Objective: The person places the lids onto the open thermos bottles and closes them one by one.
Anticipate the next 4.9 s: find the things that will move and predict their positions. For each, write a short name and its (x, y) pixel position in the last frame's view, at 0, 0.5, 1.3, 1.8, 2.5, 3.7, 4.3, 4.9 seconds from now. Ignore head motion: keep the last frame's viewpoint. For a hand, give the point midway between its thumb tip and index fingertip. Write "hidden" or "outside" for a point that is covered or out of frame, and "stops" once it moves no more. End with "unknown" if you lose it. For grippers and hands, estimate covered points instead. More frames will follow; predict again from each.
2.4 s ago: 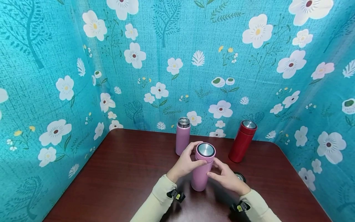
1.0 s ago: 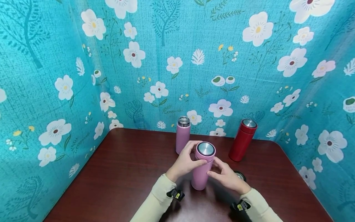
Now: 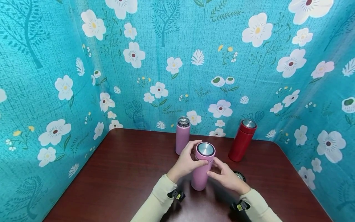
left hand: (209, 151) (207, 151) (208, 151) (207, 151) (208, 151) (207, 151) (207, 151) (200, 149)

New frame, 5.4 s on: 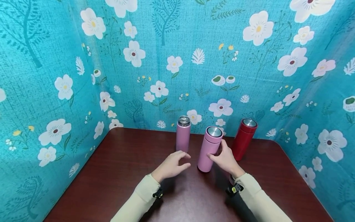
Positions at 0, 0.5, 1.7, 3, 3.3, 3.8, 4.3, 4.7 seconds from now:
pink thermos bottle: (208, 155) (210, 147) (212, 142) stops
pink thermos lid with steel top: (214, 134) (216, 127) (217, 123) stops
pink thermos bottle: (183, 136) (183, 136) (183, 136) (183, 136) (183, 136) (183, 137) (186, 144) (190, 154)
left hand: (193, 162) (184, 170) (183, 146) (186, 127) (187, 129) (188, 131) (190, 139) (196, 148)
right hand: (214, 148) (216, 139) (224, 146) (235, 178) (236, 179) (236, 179) (235, 178) (234, 176)

